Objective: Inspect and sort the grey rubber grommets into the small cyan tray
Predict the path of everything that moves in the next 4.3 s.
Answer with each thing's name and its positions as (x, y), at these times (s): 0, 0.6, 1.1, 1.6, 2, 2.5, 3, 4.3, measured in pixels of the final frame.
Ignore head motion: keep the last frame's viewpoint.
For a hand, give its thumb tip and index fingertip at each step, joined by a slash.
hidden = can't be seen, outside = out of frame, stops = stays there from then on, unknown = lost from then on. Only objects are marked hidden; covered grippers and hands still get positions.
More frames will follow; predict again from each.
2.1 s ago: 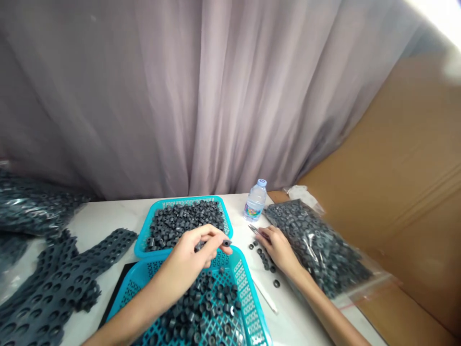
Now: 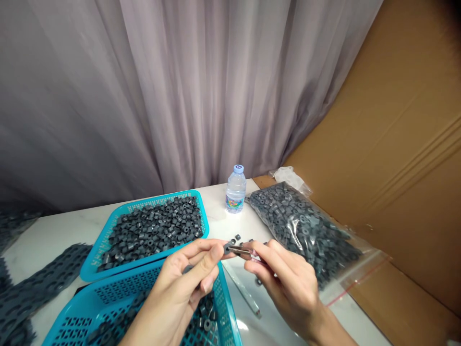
pink-handled thread snips: (246, 252) (247, 256) (247, 257) (245, 257) (244, 258) (249, 258) (242, 259) (244, 264)
grey rubber grommet: (228, 247) (228, 254) (229, 256) (226, 256) (225, 257) (226, 256) (225, 258) (228, 264)
left hand: (218, 243)/(221, 248) (218, 248)/(221, 253) (217, 251)/(220, 256) (218, 252)/(219, 260) (216, 250)/(218, 259) (215, 251)/(219, 261) (215, 252)/(217, 263) (218, 256)/(221, 268)
right hand: (254, 265)/(248, 250) (253, 270)/(247, 250) (253, 270)/(246, 248) (251, 269)/(245, 245) (249, 269)/(244, 244) (255, 271)/(249, 240) (251, 272)/(244, 242) (252, 279)/(246, 242)

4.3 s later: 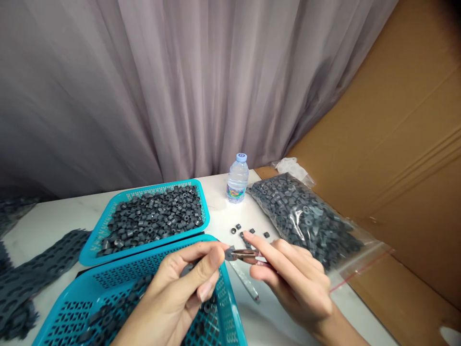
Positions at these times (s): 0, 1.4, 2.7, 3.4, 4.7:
pink-handled thread snips: (251, 257) (256, 254) (254, 227) (249, 217) (238, 215)
handful of grey rubber grommets: hidden hidden (171, 275) (85, 277) hidden
left hand: (219, 246)/(222, 257) (223, 243)/(229, 255) (199, 243)/(203, 248) (105, 255)/(119, 240) (94, 258)/(119, 261)
right hand: (255, 269)/(250, 232) (260, 264)/(253, 232) (243, 232)/(251, 241) (248, 220)/(250, 219) (248, 214)/(245, 217)

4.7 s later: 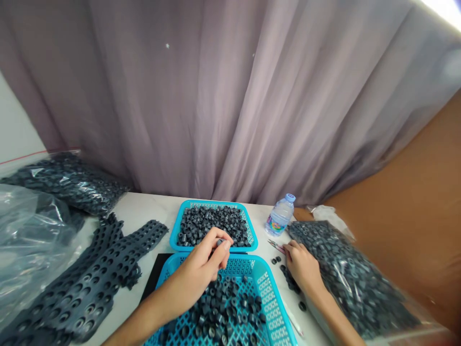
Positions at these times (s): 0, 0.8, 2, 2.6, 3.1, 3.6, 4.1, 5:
pink-handled thread snips: (280, 248) (292, 254) stops
grey rubber grommet: (220, 242) (224, 239) (232, 243) (230, 245) (230, 249) (232, 251) hidden hidden
handful of grey rubber grommets: hidden (210, 255) (205, 248) (202, 246) (198, 253) (202, 264) (206, 245) hidden
left hand: (229, 242)/(232, 250) (225, 228)/(220, 248) (231, 241)/(229, 244) (228, 243)/(228, 243) (225, 247)/(223, 247) (223, 258)/(232, 246) (210, 237)/(227, 229) (224, 246)/(225, 246)
right hand: (290, 250)/(284, 252) (228, 244)/(224, 240) (236, 249)/(233, 228) (234, 250)/(231, 240) (236, 255)/(230, 247) (236, 252)/(236, 248) (243, 262)/(238, 261) (233, 249)/(231, 249)

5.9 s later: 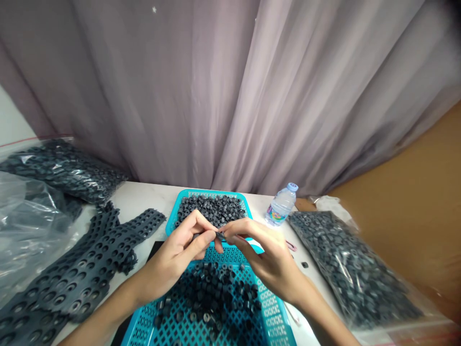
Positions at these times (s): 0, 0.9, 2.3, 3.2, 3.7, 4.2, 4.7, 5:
grey rubber grommet: (220, 235) (228, 230) (227, 231) hidden hidden hidden hidden hidden
handful of grey rubber grommets: hidden (192, 233) hidden (200, 242) (199, 238) (202, 249) (204, 253) (200, 246)
left hand: (214, 229)/(212, 236) (212, 228)/(215, 221) (215, 223)/(211, 240) (210, 230)/(216, 230) (209, 222)/(211, 237) (212, 230)/(220, 230) (205, 228)/(216, 231) (192, 218)/(213, 223)
right hand: (234, 239)/(225, 240) (234, 235)/(229, 220) (230, 238)/(226, 228) (235, 222)/(240, 228) (232, 227)/(222, 231) (219, 234)/(212, 234) (214, 254)/(215, 234) (209, 270)/(206, 256)

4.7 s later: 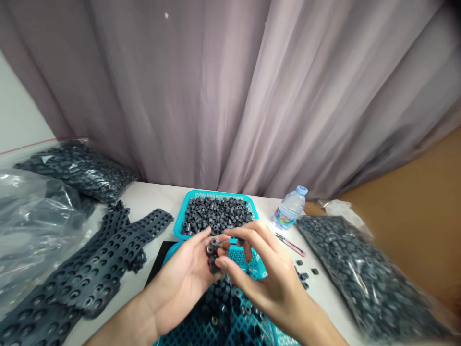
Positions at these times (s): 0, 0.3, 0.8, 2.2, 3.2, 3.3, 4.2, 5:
handful of grey rubber grommets: (213, 255) (210, 248) (210, 245) (218, 249) (220, 249) (220, 249) (230, 250) (225, 260)
left hand: (214, 229)/(226, 233) (201, 219)/(222, 225) (202, 219)/(224, 219) (218, 221)/(241, 228) (215, 221)/(236, 229) (217, 224)/(236, 230) (236, 245)/(250, 233) (221, 223)/(249, 231)
right hand: (225, 257)/(226, 236) (220, 272)/(217, 258) (219, 268)/(214, 265) (238, 232)/(237, 239) (253, 226)/(249, 233) (254, 225)/(250, 233) (246, 232)/(242, 241) (231, 242)/(234, 250)

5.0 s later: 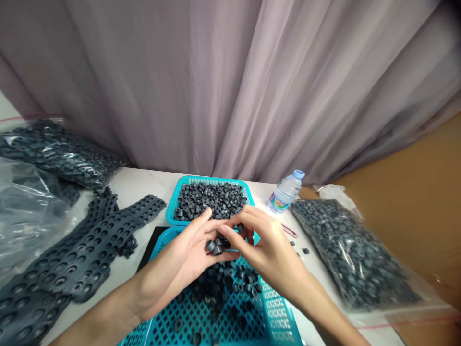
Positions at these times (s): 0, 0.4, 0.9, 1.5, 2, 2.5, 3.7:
handful of grey rubber grommets: (217, 245) (214, 245) (212, 247) (212, 241) (214, 236) (212, 226) hidden
left hand: (212, 207)/(243, 215) (212, 208)/(244, 217) (209, 207)/(238, 212) (207, 204)/(227, 197) (222, 237)/(233, 208) (215, 228)/(220, 187) (228, 247)/(233, 214)
right hand: (224, 227)/(227, 235) (225, 235)/(225, 239) (228, 250)/(225, 254) (232, 247)/(225, 250) (239, 242)/(227, 246) (241, 238)/(233, 241) (252, 236)/(229, 220)

